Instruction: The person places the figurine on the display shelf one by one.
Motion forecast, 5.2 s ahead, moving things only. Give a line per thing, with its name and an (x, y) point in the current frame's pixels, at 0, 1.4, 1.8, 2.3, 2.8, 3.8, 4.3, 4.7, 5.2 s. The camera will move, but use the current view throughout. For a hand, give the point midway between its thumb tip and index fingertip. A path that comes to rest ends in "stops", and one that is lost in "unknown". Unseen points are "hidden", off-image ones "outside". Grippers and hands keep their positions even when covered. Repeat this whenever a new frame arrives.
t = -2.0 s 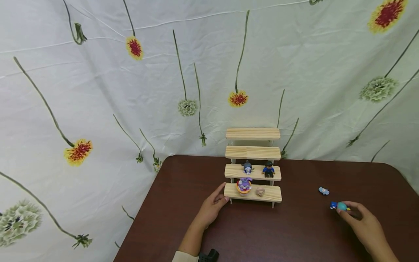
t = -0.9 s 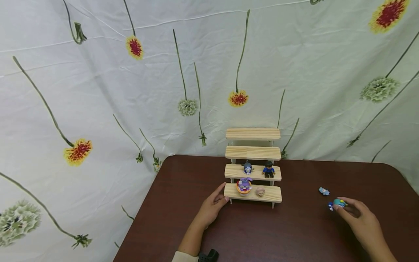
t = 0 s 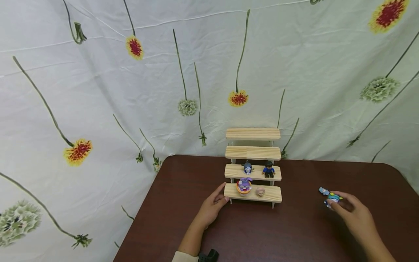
teal-haired figurine with yellow buns: (333, 200) (319, 190) (316, 186) (313, 182) (308, 178) (300, 171) (294, 168) (289, 163) (282, 159)
right hand: (320, 196) (309, 183) (306, 180) (303, 178) (297, 174) (289, 168) (284, 165) (278, 161) (272, 156)

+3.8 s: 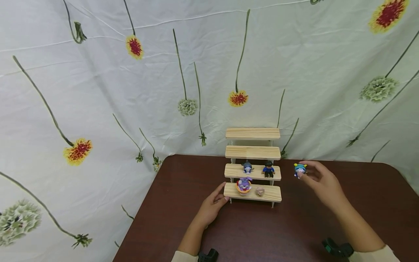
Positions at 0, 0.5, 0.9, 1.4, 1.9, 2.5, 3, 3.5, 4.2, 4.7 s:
teal-haired figurine with yellow buns: (300, 170) (294, 167) (289, 163) (282, 158) (277, 155) (274, 151) (270, 150) stops
right hand: (289, 168) (283, 164) (278, 161) (272, 156) (268, 152) (263, 148) (261, 147) stops

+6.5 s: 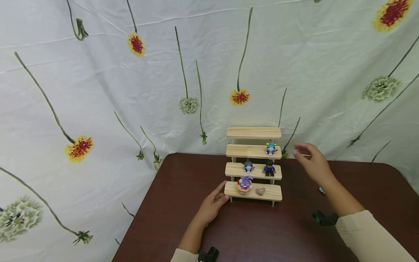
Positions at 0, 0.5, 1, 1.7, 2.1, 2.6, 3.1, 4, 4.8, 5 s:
right hand: (285, 147) (292, 153) (299, 158) (305, 168) (310, 174) (313, 179) (316, 184) (314, 187) stops

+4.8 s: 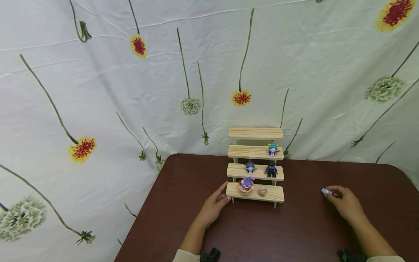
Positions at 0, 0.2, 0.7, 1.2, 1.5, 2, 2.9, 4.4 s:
small pale blue figurine: (327, 191) (326, 192) (328, 191) (329, 191) (328, 189) (327, 186) (324, 180) (313, 162)
right hand: (316, 189) (316, 190) (317, 189) (318, 188) (316, 187) (315, 183) (314, 178) (302, 160)

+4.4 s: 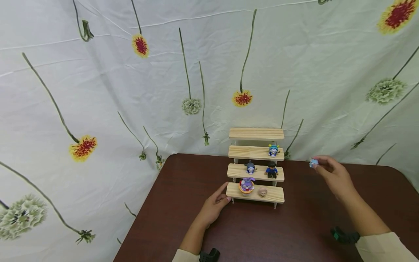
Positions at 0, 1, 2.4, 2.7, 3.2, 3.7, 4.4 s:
small pale blue figurine: (314, 163) (306, 147) (288, 136) (285, 134) (280, 133) stops
right hand: (303, 161) (296, 146) (280, 134) (276, 133) (272, 132) stops

